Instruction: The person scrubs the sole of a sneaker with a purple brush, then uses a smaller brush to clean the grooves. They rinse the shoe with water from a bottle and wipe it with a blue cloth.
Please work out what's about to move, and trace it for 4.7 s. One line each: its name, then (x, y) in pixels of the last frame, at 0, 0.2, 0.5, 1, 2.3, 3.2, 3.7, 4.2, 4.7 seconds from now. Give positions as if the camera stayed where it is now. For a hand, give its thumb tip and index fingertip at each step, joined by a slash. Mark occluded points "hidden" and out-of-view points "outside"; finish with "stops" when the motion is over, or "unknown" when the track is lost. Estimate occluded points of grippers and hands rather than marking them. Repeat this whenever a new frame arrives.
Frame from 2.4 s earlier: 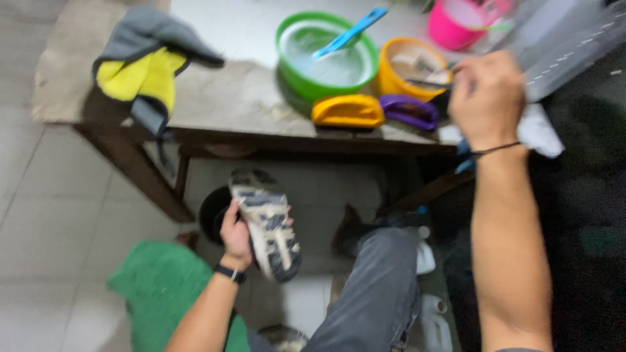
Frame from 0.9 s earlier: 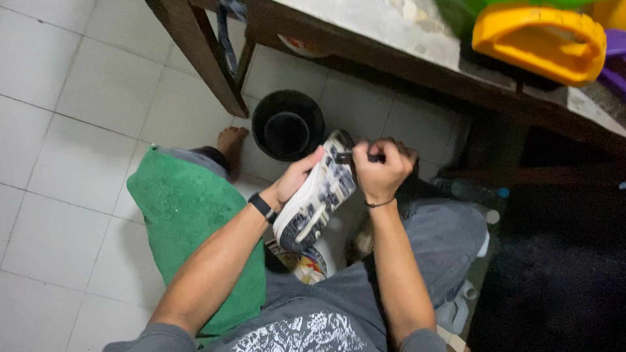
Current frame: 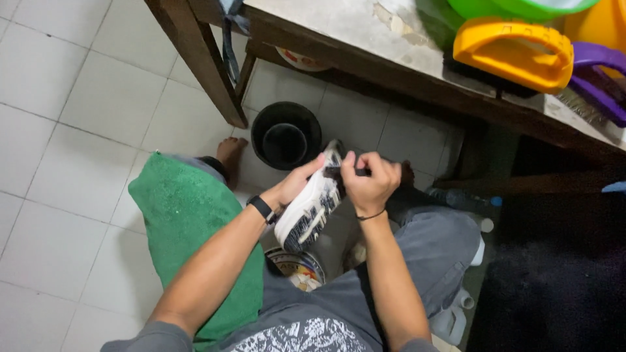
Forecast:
white sneaker with black tread: (311, 200) (310, 203) (313, 200) (317, 181) (309, 167) (309, 168) stops
small black brush: (348, 172) (344, 180) (347, 175) (339, 187) (339, 191) (338, 187) (345, 185) stops
left hand: (330, 157)/(343, 174) (332, 166)/(342, 182) (334, 158)/(345, 172) (315, 143)/(342, 154) (295, 136)/(323, 130) (290, 140)/(315, 129) (308, 149)/(323, 129) (295, 150)/(313, 130) (291, 160)/(309, 139)
right hand: (351, 155)/(360, 172) (349, 163)/(359, 181) (352, 159)/(360, 179) (349, 167)/(353, 187) (346, 171)/(349, 189) (348, 166)/(352, 185) (345, 164)/(349, 183) (353, 156)/(355, 174) (351, 158)/(353, 175)

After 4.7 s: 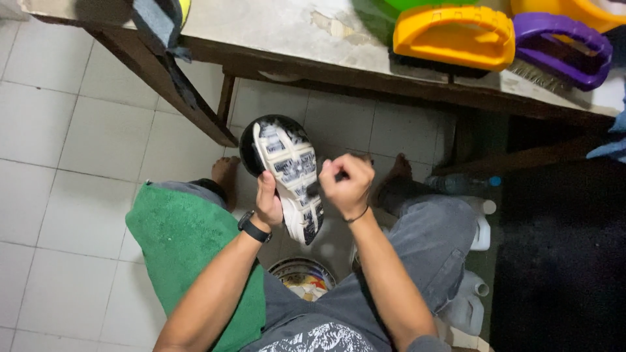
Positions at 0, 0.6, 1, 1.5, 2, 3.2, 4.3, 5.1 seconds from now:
white sneaker with black tread: (291, 179) (293, 176) (293, 179) (294, 181) (280, 174) (257, 160) (265, 161) (254, 165)
small black brush: (324, 185) (329, 172) (327, 179) (324, 182) (334, 162) (329, 174) (316, 187) (318, 187)
left hand: (267, 171)/(282, 148) (277, 175)/(285, 149) (277, 182)/(282, 158) (277, 175)/(295, 152) (252, 168)/(273, 141) (230, 159)/(244, 130) (242, 157)/(260, 134) (218, 167)/(218, 142)
right hand: (328, 161)/(333, 177) (337, 155)/(339, 168) (329, 159)/(333, 174) (327, 158)/(334, 178) (339, 154)/(344, 164) (333, 158)/(342, 172) (319, 168)/(326, 183) (315, 166)/(325, 179)

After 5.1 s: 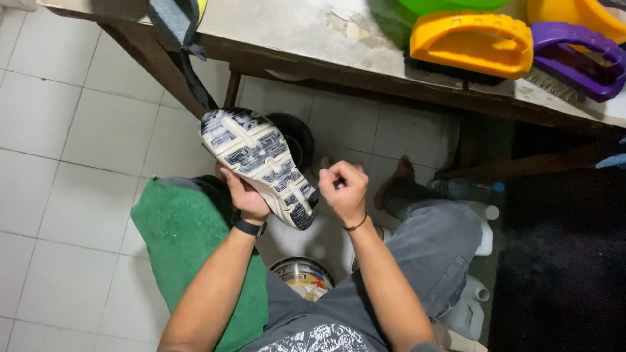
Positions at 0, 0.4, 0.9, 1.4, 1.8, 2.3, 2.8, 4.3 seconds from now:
white sneaker with black tread: (260, 167) (254, 166) (288, 167) (313, 179) (309, 172) (291, 177) (299, 172) (309, 174)
small black brush: (324, 191) (333, 177) (349, 170) outside outside outside (341, 190) (333, 175)
left hand: (225, 169)/(226, 143) (223, 164)/(226, 137) (262, 146)/(282, 134) (302, 171)/(329, 168) (293, 163)/(316, 151) (270, 173)/(304, 166) (287, 167)/(304, 166) (301, 169)/(318, 173)
right hand: (321, 169)/(331, 183) (332, 162)/(342, 172) (350, 173)/(360, 170) outside outside outside (358, 187)/(352, 179) (334, 158)/(337, 163)

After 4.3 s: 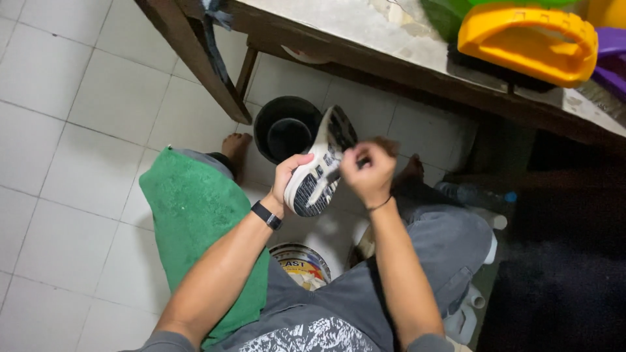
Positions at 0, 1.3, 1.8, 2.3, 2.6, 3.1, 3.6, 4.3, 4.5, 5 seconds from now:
white sneaker with black tread: (320, 164) (316, 160) (315, 159) (322, 167) (319, 165) (320, 166) (350, 169) (343, 165) (341, 168) (316, 157)
small black brush: (346, 168) (343, 181) (340, 183) (343, 177) (340, 179) (349, 172) (471, 168) outside outside outside
left hand: (313, 158)/(329, 165) (317, 153)/(324, 160) (318, 152)/(326, 161) (319, 159)/(331, 166) (315, 157)/(327, 164) (315, 161)/(328, 166) (333, 171)/(349, 178) (323, 158)/(358, 154) (323, 166)/(360, 156) (296, 148)/(331, 144)
right hand: (350, 151)/(352, 157) (327, 172)/(336, 174) (323, 177)/(333, 176) (341, 156)/(344, 160) (327, 165)/(332, 169) (349, 154)/(354, 153) (483, 186)/(493, 184) outside outside outside

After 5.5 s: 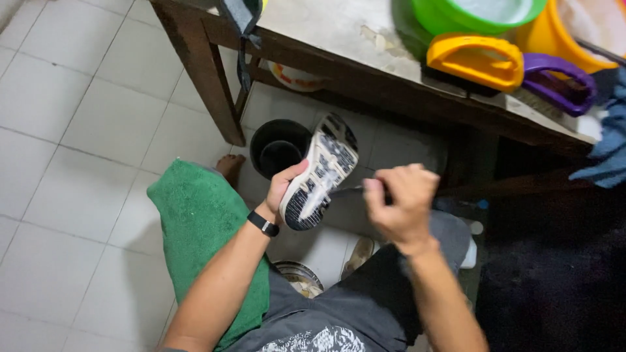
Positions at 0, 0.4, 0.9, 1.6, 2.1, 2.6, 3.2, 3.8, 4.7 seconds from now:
white sneaker with black tread: (320, 173) (317, 175) (320, 169) (315, 169) (308, 163) (300, 156) (303, 158) (310, 166) (326, 185)
small black brush: (354, 190) (353, 162) (347, 162) (332, 183) (331, 184) (337, 174) (330, 186) (343, 173) (358, 162)
left hand: (309, 165)/(327, 166) (311, 165)/(326, 174) (319, 157)/(332, 170) (315, 157)/(327, 169) (304, 150)/(318, 160) (288, 147)/(306, 149) (291, 154)/(307, 153) (296, 163)/(314, 162) (323, 178)/(335, 182)
right hand: (371, 180)/(374, 187) (358, 153)/(367, 161) (348, 149)/(356, 159) (315, 173)/(331, 186) (321, 169)/(333, 184) (332, 160)/(339, 174) (325, 168)/(336, 182) (343, 159)/(348, 173) (361, 150)/(365, 162)

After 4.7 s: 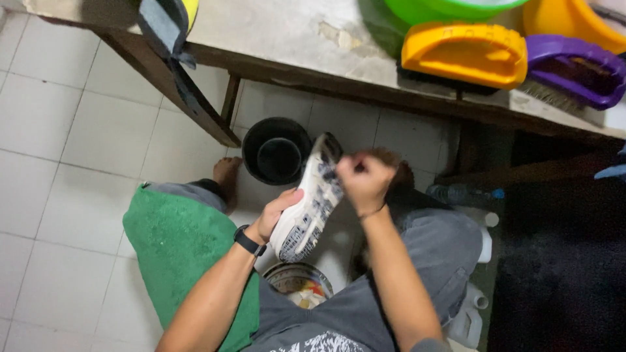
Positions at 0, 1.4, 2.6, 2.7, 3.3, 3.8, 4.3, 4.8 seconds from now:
white sneaker with black tread: (308, 200) (297, 192) (303, 199) (304, 198) (309, 204) (313, 201) stops
small black brush: (344, 170) (327, 193) (342, 167) (328, 177) (334, 179) (341, 177) (347, 173) (345, 171)
left hand: (305, 193)/(318, 196) (274, 200)/(285, 180) (275, 194)/(307, 172) (284, 186)/(313, 172) (299, 198)/(315, 161) (306, 203)/(323, 164) (307, 209)/(322, 166) (314, 225)/(321, 172)
right hand: (347, 157)/(352, 170) (325, 174)/(334, 192) (345, 155)/(350, 166) (326, 161)/(330, 178) (334, 162)/(339, 180) (338, 158)/(347, 178) (344, 155)/(352, 173) (344, 159)/(353, 174)

